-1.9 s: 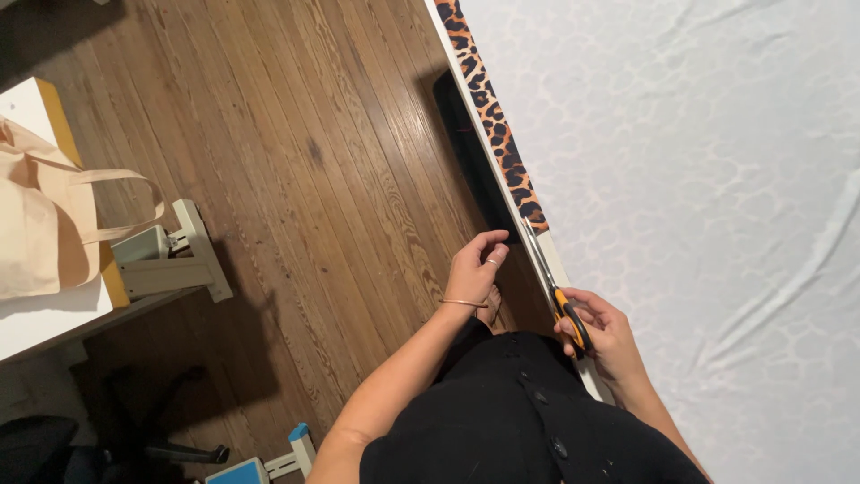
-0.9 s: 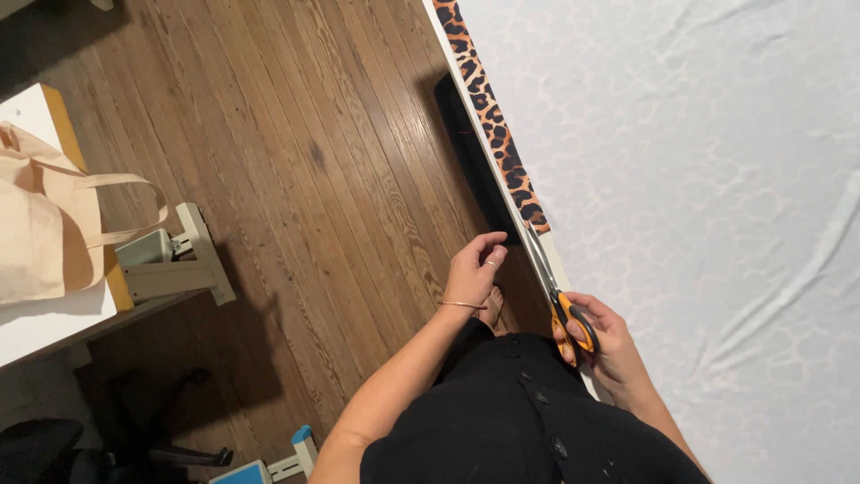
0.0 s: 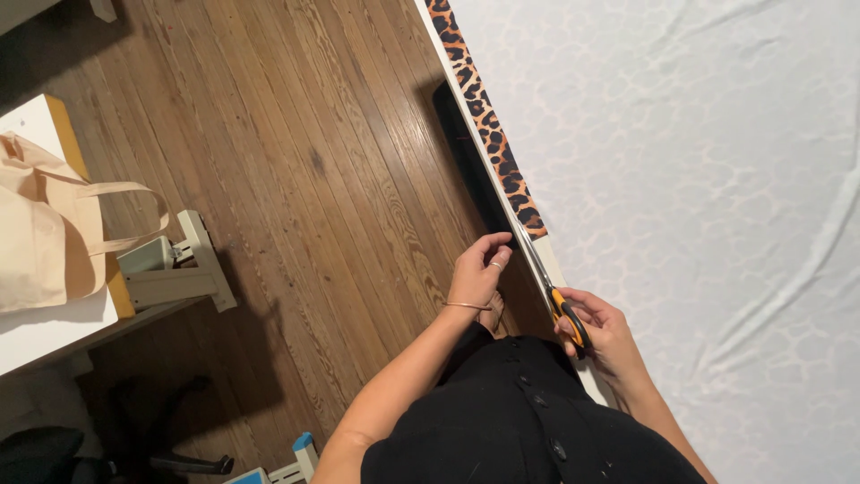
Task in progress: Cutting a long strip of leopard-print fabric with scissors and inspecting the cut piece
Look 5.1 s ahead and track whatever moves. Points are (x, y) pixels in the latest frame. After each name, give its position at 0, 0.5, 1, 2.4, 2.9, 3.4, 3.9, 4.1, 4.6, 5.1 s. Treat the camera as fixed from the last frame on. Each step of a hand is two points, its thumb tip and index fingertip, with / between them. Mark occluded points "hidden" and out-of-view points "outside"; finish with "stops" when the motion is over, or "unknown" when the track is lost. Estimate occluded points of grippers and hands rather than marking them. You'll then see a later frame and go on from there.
orange and black scissors: (554, 292) (554, 305) (553, 293) (551, 283) (556, 299) (546, 283) (540, 270) (540, 268) (540, 260) (539, 252)
left hand: (507, 254)/(510, 236) (506, 252)/(512, 236) (505, 253)/(508, 235) (506, 242)/(509, 228) (516, 230)/(509, 217) (508, 220)/(509, 221) (515, 224)/(513, 220) stops
right hand: (556, 322)/(556, 293) (561, 334)/(556, 307) (554, 324)/(555, 294) (551, 313)/(552, 285) (564, 329)/(557, 303) (552, 313)/(546, 287) (544, 298)/(545, 272) (541, 295)/(541, 269) (543, 286)/(543, 260) (541, 281)/(541, 255)

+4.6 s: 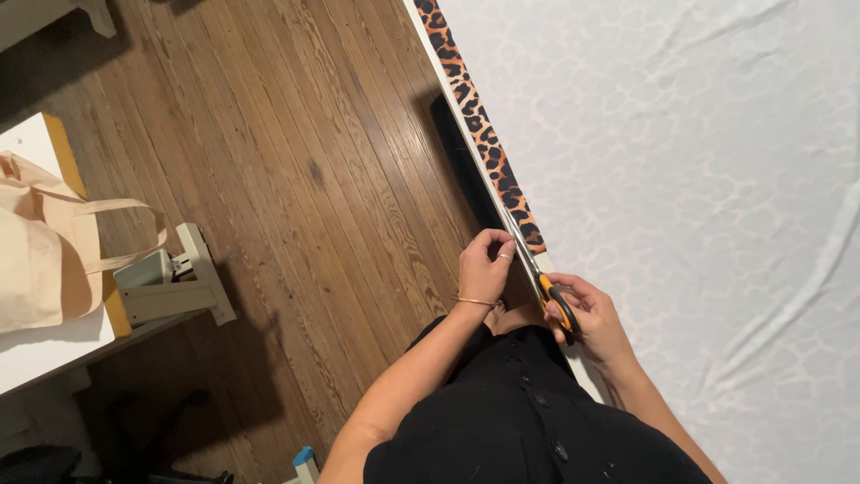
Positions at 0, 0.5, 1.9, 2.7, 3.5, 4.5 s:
orange and black scissors: (542, 278) (540, 271) (532, 245) (527, 231) (520, 215) (512, 200)
right hand: (545, 305)/(544, 278) (543, 300)/(543, 273) (537, 271)/(535, 248) (532, 256)/(531, 236) (525, 240)/(524, 219) (514, 224)/(516, 204)

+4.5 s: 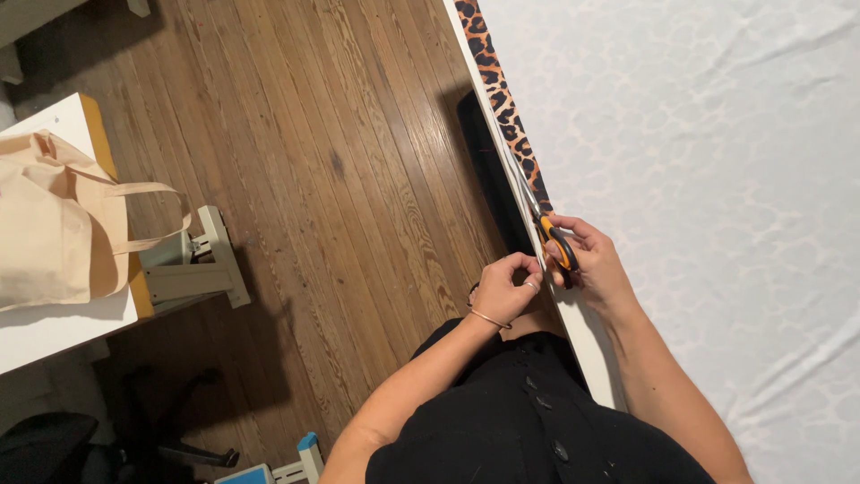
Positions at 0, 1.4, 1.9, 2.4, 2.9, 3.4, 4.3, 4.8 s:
orange and black scissors: (543, 219) (533, 197) (529, 187) (527, 182) (525, 175) (522, 161) (515, 176) (529, 187)
thin white fabric trimming: (542, 265) (539, 262) (538, 263) (538, 262) (539, 262) (537, 260) (494, 245) hidden
left hand: (542, 276)/(540, 273) (538, 282)/(537, 277) (538, 283)/(538, 278) (539, 284)/(538, 280) (539, 286)/(538, 282) (540, 287)/(538, 282) (501, 273)/(501, 268) (473, 168)/(472, 163)
right hand: (544, 244)/(546, 223) (534, 224)/(537, 202) (529, 211)/(530, 190) (528, 206)/(532, 186) (524, 199)/(527, 179) (522, 183)/(525, 165) (520, 195)/(520, 176) (535, 206)/(534, 190)

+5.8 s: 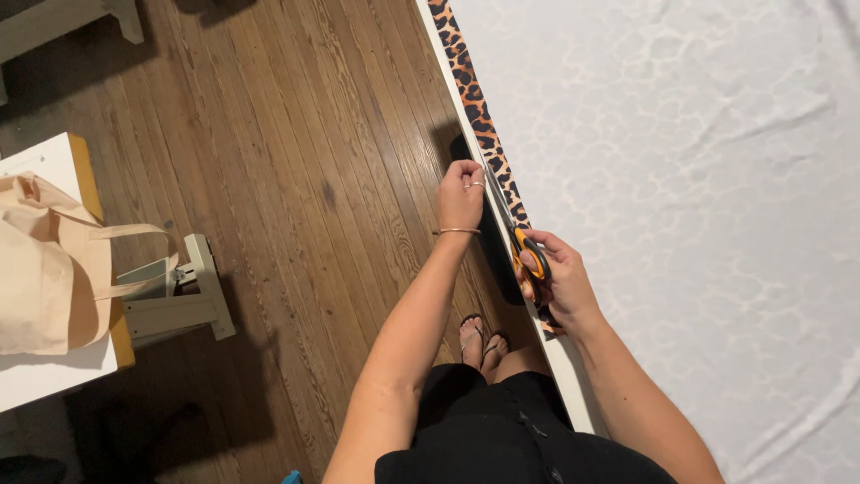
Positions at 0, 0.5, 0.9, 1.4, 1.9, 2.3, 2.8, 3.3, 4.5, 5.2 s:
orange and black scissors: (516, 233) (509, 216) (510, 214) (635, 300) (612, 448) (632, 471) (642, 467) (637, 436) (608, 414) (600, 403)
left hand: (479, 173)/(478, 172) (482, 174)/(481, 172) (483, 173)/(483, 171) (424, 238)/(424, 236) (464, 270)/(486, 242) (529, 253)/(537, 237) (496, 233)/(519, 225) (498, 188)/(512, 169) (553, 331)/(554, 327) (554, 332)/(546, 331)
right hand: (521, 253)/(520, 236) (512, 234)/(513, 217) (512, 234)/(513, 217) (632, 330)/(629, 300) outside/(610, 442) outside/(626, 459) outside/(636, 457) (646, 474)/(631, 432) (613, 449)/(602, 409) (599, 438)/(598, 399)

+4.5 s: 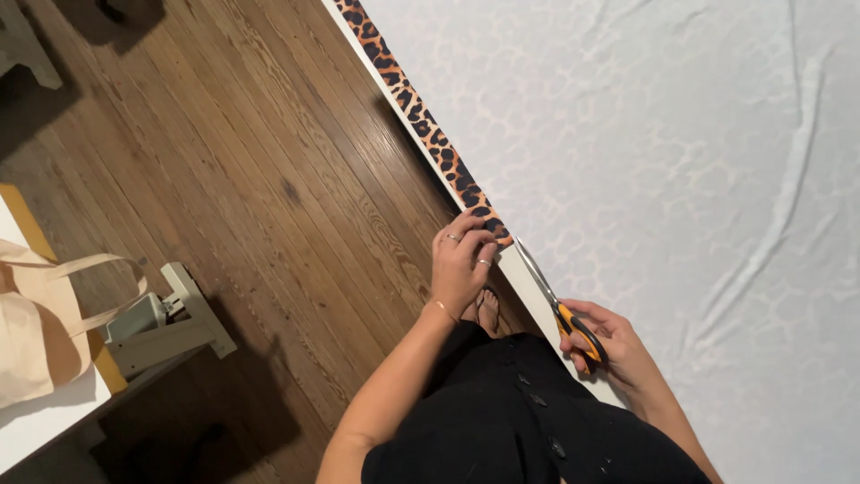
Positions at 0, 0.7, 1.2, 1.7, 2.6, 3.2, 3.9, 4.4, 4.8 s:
orange and black scissors: (559, 308) (551, 300) (542, 287) (535, 279) (522, 258) (515, 241) (509, 236) (499, 222) (498, 223)
left hand: (492, 245)/(492, 241) (499, 249)/(491, 250) (499, 250)/(486, 243) (500, 251)/(486, 237) (466, 201)/(455, 189) stops
right hand: (567, 336)/(555, 306) (555, 332)/(550, 298) (544, 320)/(541, 285) (536, 311)/(534, 277) (526, 288)/(524, 257) (518, 271)/(516, 240) (512, 265)/(510, 233) (498, 249)/(498, 221) (500, 250)/(501, 221)

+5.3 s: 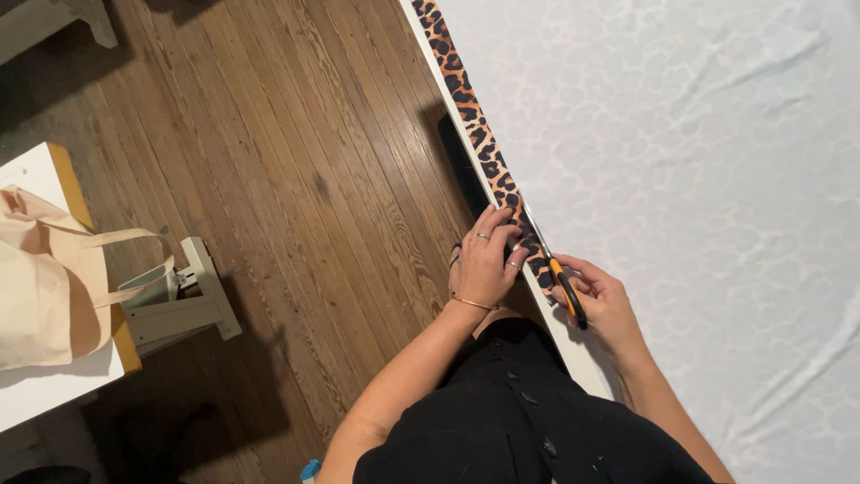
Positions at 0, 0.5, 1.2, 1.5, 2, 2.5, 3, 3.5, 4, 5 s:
orange and black scissors: (554, 263) (552, 256) (548, 250) (543, 232) (537, 228) (535, 222) (531, 214) (530, 216) (520, 196) (524, 199)
left hand: (528, 249)/(517, 234) (502, 177)/(489, 142) (501, 173)/(484, 132) (501, 174)/(484, 132) (500, 173)/(483, 132) (499, 174)/(482, 131) (496, 170)/(481, 126) (495, 168)/(479, 124) (496, 169)/(479, 125) (488, 156)/(473, 115)
right hand: (551, 293)/(553, 261) (553, 283)/(553, 253) (547, 280)/(549, 248) (543, 260)/(545, 230) (537, 254)/(540, 225) (531, 250)/(534, 220) (527, 244)/(532, 211) (526, 245)/(531, 214) (516, 223)/(522, 194) (521, 226)/(526, 195)

